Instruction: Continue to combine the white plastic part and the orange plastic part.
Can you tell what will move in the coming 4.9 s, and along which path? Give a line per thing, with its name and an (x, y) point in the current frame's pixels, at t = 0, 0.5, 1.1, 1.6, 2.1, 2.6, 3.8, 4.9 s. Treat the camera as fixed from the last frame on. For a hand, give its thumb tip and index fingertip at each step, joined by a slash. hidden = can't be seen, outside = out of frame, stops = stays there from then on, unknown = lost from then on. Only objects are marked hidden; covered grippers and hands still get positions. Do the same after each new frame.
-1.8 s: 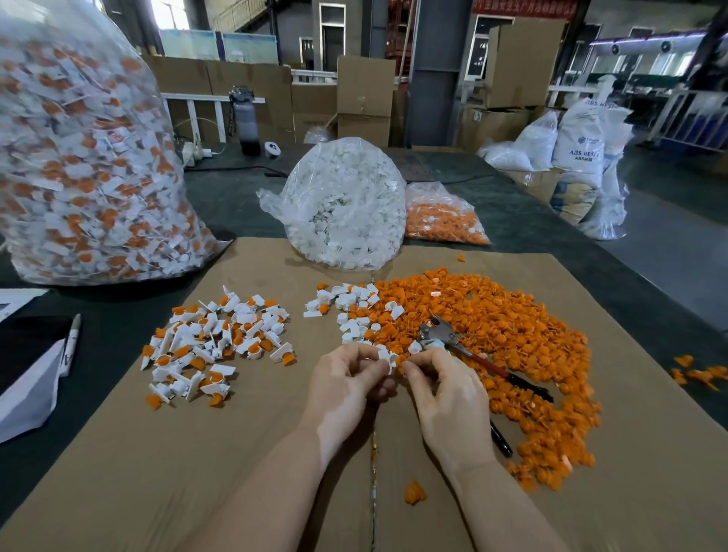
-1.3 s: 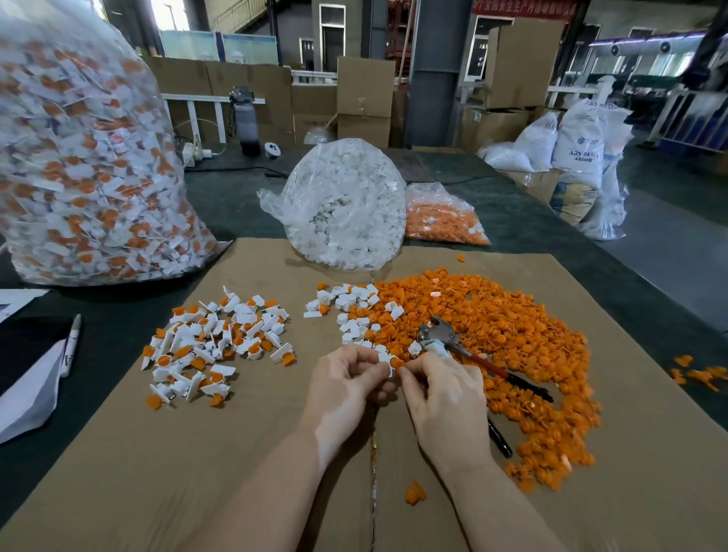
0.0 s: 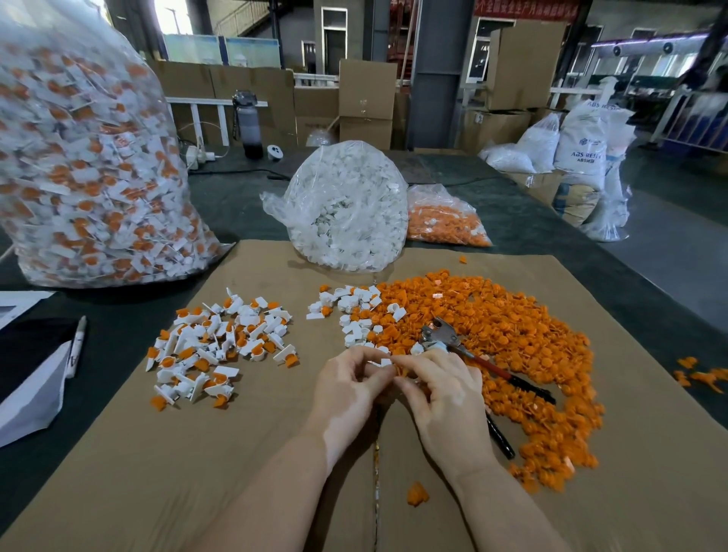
pliers with red and black handles: (471, 361) (469, 370) (431, 367) (417, 379) (415, 382) (471, 361) (478, 363) (478, 363)
small white plastic part: (382, 363) (381, 354) (369, 342) (367, 339) (364, 342) (382, 353) (392, 378) (390, 370)
small orange plastic part: (388, 369) (387, 359) (375, 345) (379, 350) (382, 355) (386, 360) hidden (392, 378)
left hand: (394, 363)/(393, 357) (384, 352)/(383, 348) (378, 343)/(376, 339) (368, 343)/(369, 338) (365, 344)/(366, 339) (376, 345)/(387, 332) (400, 387)/(408, 363) (400, 383)/(401, 351)
right hand: (396, 381)/(393, 361) (453, 368)/(476, 357) (413, 356)/(429, 385) (398, 367)/(411, 394) (388, 367)/(410, 396) (443, 356)/(463, 333) (401, 380)/(405, 387) (414, 383)/(399, 372)

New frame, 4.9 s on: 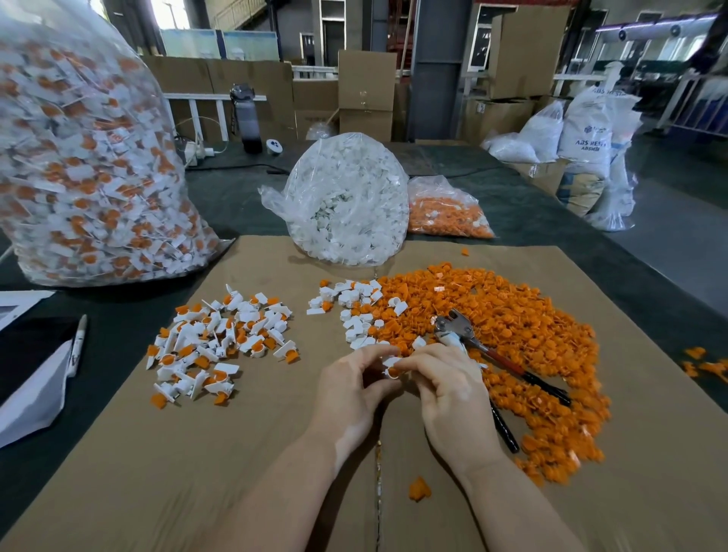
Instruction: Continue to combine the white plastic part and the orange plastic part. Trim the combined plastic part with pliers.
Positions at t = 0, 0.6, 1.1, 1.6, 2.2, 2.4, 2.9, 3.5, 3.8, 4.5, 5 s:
pliers with red and black handles: (480, 357) (480, 357) (480, 357) (480, 357) (480, 357) (480, 357) (480, 357) (480, 357) (480, 357) (481, 365) (428, 373)
small white plastic part: (391, 364) (286, 335) hidden hidden hidden hidden hidden hidden hidden hidden hidden
small white plastic part: hidden hidden hidden (374, 362) (376, 360) (381, 356) (389, 364) (383, 359) (384, 359) (376, 347) (370, 336)
small orange plastic part: hidden hidden hidden hidden (404, 364) (397, 361) (398, 369) (390, 366) (392, 365) (383, 353) hidden
left hand: (401, 378)/(402, 345) (286, 337)/(294, 322) (361, 338)/(354, 329) (380, 361)/(381, 345) (380, 357)/(380, 356) (382, 349)/(384, 353) (389, 366)/(389, 368) (382, 361)/(393, 350) (390, 359)/(395, 352) (381, 343)/(382, 337) (375, 337)/(374, 330)
right hand: (416, 378)/(400, 366) (426, 375)/(421, 363) (402, 371)/(416, 369) (409, 374)/(417, 370) (405, 369)/(412, 372) (400, 371)/(408, 376) (399, 377)/(412, 390) (394, 372)/(386, 350) (395, 375)/(388, 355) (462, 361)/(489, 350) (406, 358)/(422, 382)

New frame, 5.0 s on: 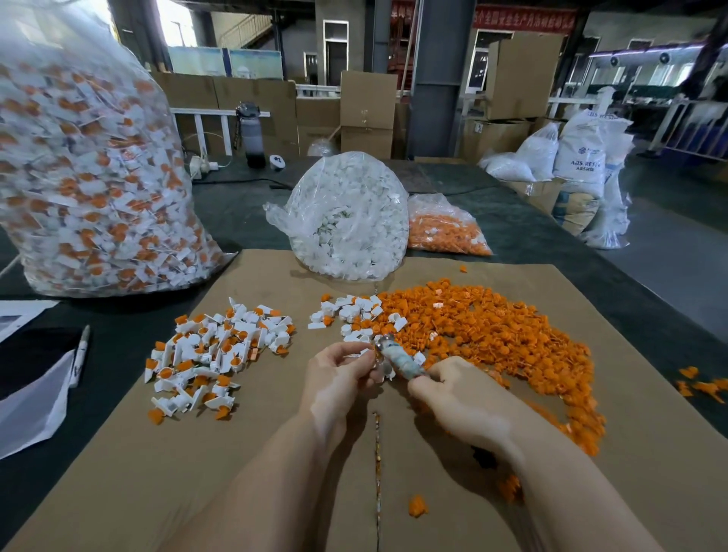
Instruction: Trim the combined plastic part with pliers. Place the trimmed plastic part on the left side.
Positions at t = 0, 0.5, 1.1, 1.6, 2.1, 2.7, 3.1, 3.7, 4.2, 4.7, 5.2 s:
pliers with red and black handles: (428, 389) (417, 389) (416, 393) (450, 386) (480, 370) (487, 373) stops
small white plastic part: (371, 352) (368, 352) (365, 354) (369, 358) (383, 367) (386, 375) (380, 376) (298, 358) (280, 354) stops
small orange plastic part: hidden hidden hidden hidden (387, 376) (389, 383) (382, 379) (304, 358) (282, 358) stops
left hand: (375, 353)/(375, 346) (369, 354)/(371, 345) (366, 356)/(366, 350) (368, 356)/(371, 350) (372, 361)/(393, 346) (399, 388)/(399, 359) (391, 386)/(389, 369) (308, 359)/(313, 348) (362, 364)/(369, 352) (390, 376)/(386, 370) (375, 366)/(373, 372)
right hand: (406, 374)/(422, 398) (395, 379)/(407, 400) (389, 382)/(398, 397) (410, 375)/(440, 370) (434, 369)/(448, 338) (402, 382)/(397, 380) (428, 387)/(420, 368) (420, 386)/(415, 361) (418, 377)/(413, 371) (405, 376)/(400, 363) (397, 401)/(404, 384)

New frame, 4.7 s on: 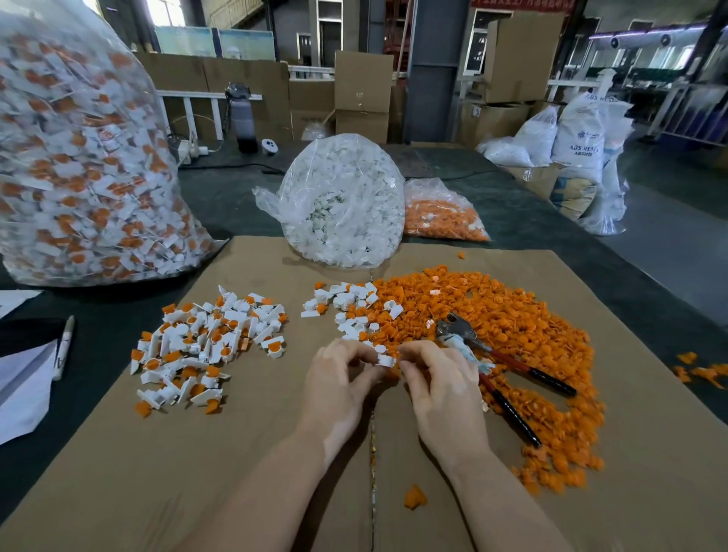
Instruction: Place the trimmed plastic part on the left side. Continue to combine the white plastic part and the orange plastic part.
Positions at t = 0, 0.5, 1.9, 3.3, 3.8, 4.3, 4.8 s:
pliers with red and black handles: (486, 361) (486, 361) (486, 361) (492, 369) (422, 368) (412, 377) (409, 381)
small white plastic part: (382, 361) (370, 358) (378, 362) (368, 350) (361, 336) stops
small orange plastic part: hidden (392, 368) (386, 368) (376, 353) hidden hidden hidden
left hand: (386, 364)/(381, 359) (371, 355)/(368, 361) (375, 359)/(381, 356) (373, 346)/(370, 344) (361, 335)/(359, 335) stops
right hand: (402, 365)/(396, 352) (393, 390)/(400, 373) (384, 378)/(387, 345) (470, 370)/(494, 358) (401, 356)/(418, 383) (396, 365)/(401, 392) (377, 359)/(393, 377)

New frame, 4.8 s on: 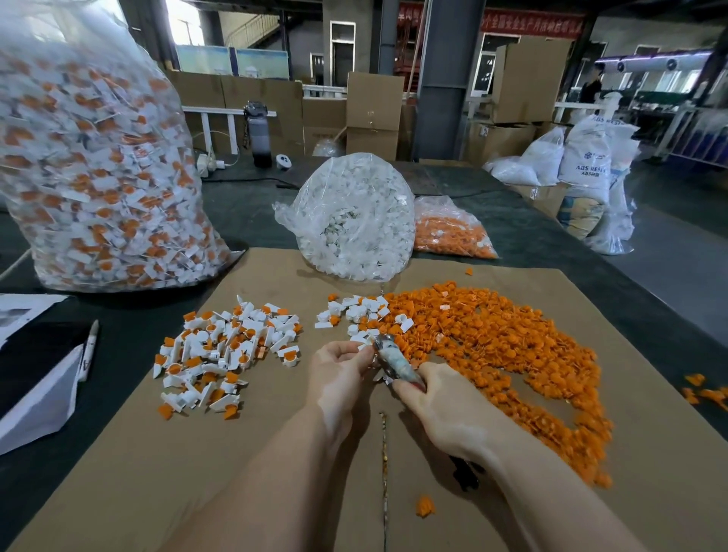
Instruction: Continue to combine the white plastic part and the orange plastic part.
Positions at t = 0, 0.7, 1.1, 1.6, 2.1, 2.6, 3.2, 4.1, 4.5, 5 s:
pliers with red and black handles: (421, 393) (494, 375) stops
small white plastic part: (371, 349) (389, 362) (387, 376) (391, 379) (348, 361) (326, 359) (302, 357) stops
small orange plastic part: hidden (391, 372) (390, 381) (393, 386) hidden hidden (311, 358) stops
left hand: (370, 348)/(368, 346) (380, 354)/(389, 346) (397, 387)/(399, 353) (401, 390)/(403, 363) (355, 361)/(356, 340) (346, 366)/(319, 324) (396, 375)/(392, 359) (394, 374)/(396, 375) (397, 383)/(401, 390) (386, 370)/(396, 358)
right hand: (390, 370)/(405, 388) (459, 370)/(496, 355) (400, 385)/(399, 383) (401, 395)/(398, 383) (418, 378)/(418, 371) (428, 389)/(422, 376) (413, 397)/(413, 387) (406, 383)/(408, 373) (404, 394)/(411, 395) (399, 386)/(393, 359)

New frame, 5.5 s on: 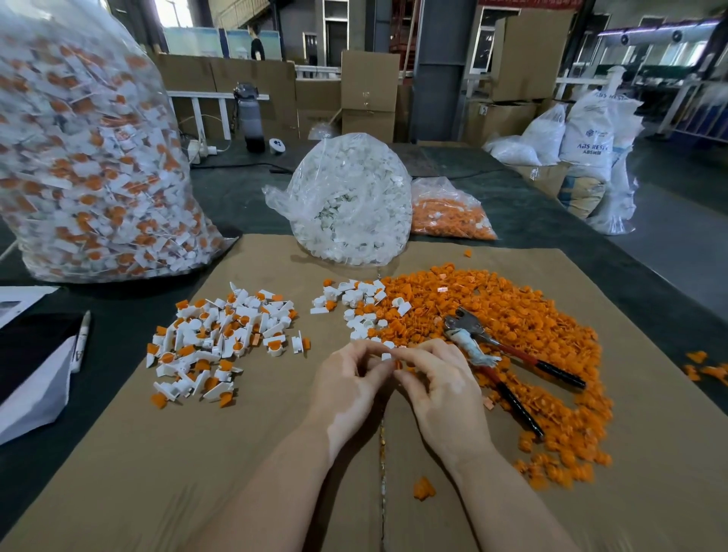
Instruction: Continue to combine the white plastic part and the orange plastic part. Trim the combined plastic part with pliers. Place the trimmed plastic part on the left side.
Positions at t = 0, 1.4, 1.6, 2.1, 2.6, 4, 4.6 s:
pliers with red and black handles: (493, 355) (432, 369) (428, 375) (424, 377) (424, 376) (479, 352) (479, 352)
small white plastic part: (386, 357) (369, 331) (369, 331) (369, 333) (366, 334) (390, 355) (387, 363)
left hand: (392, 354)/(395, 349) (377, 331)/(376, 327) (372, 329)/(373, 327) (371, 331)/(372, 329) (369, 335)/(372, 332) (384, 345)/(396, 336) (400, 373)/(400, 343)
right hand: (398, 369)/(391, 348) (403, 360)/(417, 383) (402, 370)/(411, 388) (390, 368)/(400, 377) (393, 362)/(409, 376) (403, 368)/(395, 355) (403, 372)/(397, 360)

